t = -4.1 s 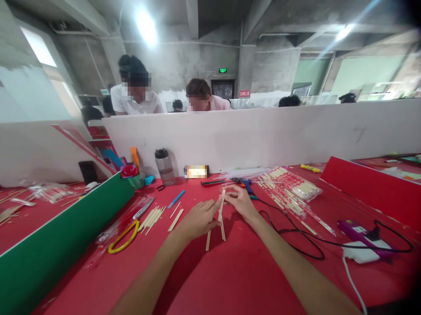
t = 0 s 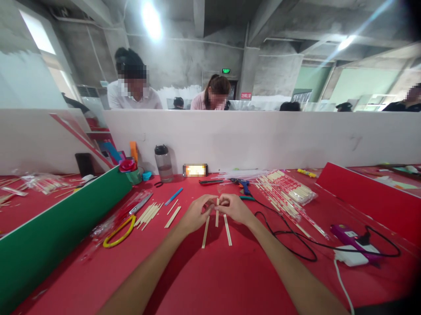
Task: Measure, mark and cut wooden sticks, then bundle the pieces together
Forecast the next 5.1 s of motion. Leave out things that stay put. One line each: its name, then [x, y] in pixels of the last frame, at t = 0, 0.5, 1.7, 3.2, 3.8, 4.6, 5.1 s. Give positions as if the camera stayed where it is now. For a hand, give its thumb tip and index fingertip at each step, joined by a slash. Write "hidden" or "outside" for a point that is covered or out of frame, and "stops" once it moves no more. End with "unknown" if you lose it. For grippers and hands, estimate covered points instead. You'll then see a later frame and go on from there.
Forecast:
pair of thin wooden sticks: [217, 213] [215, 216] [215, 216] [216, 215] [216, 220] [220, 219] [219, 225]
left hand: [212, 207]/[219, 199] [213, 203]/[213, 205] [212, 205]/[214, 208] [210, 204]/[213, 204] [209, 208]/[207, 209] [209, 223]/[209, 221] [205, 222]/[208, 222]
right hand: [216, 209]/[220, 208] [214, 211]/[216, 211] [213, 212]/[217, 213] [215, 211]/[215, 212] [212, 212]/[214, 216] [216, 209]/[217, 204] [214, 215]/[212, 210]

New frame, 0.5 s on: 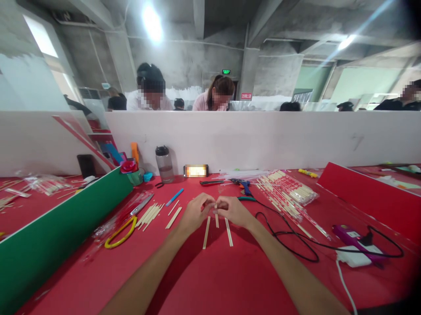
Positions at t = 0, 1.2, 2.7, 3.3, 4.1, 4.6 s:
pair of thin wooden sticks: [216, 216] [216, 217] [217, 215] [217, 220] [221, 220] [220, 225]
left hand: [214, 204]/[214, 206] [213, 205]/[215, 208] [211, 204]/[214, 204] [210, 209]/[208, 210] [210, 223]/[210, 222] [206, 223]/[209, 223]

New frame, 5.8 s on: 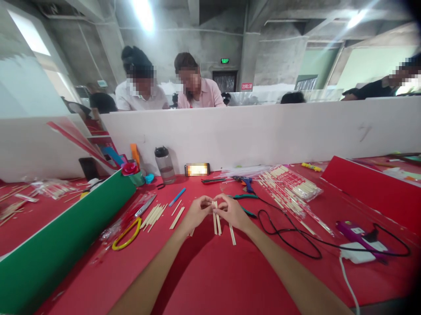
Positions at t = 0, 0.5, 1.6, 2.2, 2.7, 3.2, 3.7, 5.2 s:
pair of thin wooden sticks: [218, 218] [218, 218] [221, 211] [221, 203] [218, 207] stops
flat wooden stick pair: [214, 219] [214, 217] [210, 211] [207, 201] [208, 209] [208, 211] [209, 212] [212, 211]
left hand: [216, 206]/[215, 204] [216, 206]/[215, 203] [212, 204]/[212, 202] [208, 199]/[210, 199] [213, 204]/[215, 203] [215, 205]/[217, 203] stops
right hand: [215, 211]/[214, 203] [215, 209]/[216, 203] [219, 201]/[222, 199] [222, 198]/[222, 198] [220, 203]/[218, 200] stops

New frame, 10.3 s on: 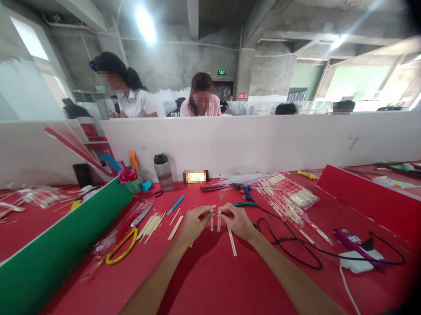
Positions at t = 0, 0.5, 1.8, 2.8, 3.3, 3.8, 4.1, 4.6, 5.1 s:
pair of thin wooden sticks: [219, 220] [219, 220] [219, 223] [221, 234] stops
flat wooden stick pair: [212, 220] [211, 221] [212, 221] [212, 235] stops
left hand: [213, 214]/[215, 207] [214, 216]/[217, 208] [214, 218]/[216, 207] [215, 227]/[214, 221] stops
right hand: [220, 216]/[219, 213] [219, 217]/[218, 214] [221, 215]/[220, 211] [220, 222]/[220, 218] [220, 222]/[219, 218] [221, 224]/[219, 221] stops

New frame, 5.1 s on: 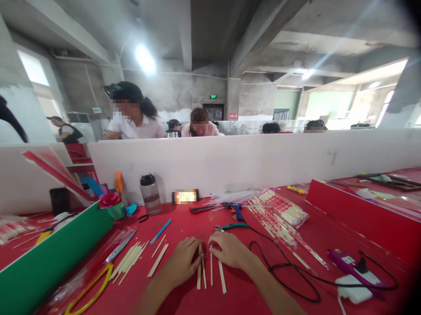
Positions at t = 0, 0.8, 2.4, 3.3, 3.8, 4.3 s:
chopsticks in red-printed wrapper: hidden hidden [248, 216] [208, 229] [205, 231] [204, 232]
left hand: [202, 254]/[204, 251] [202, 254]/[205, 246] [199, 259]/[207, 249] [209, 258]/[209, 254] [217, 294]/[215, 257] [215, 294]/[219, 257]
right hand: [212, 251]/[210, 249] [265, 225]/[265, 225] [243, 223]/[247, 226] [218, 255]/[219, 248] [216, 255]/[217, 250] [217, 254]/[217, 251]

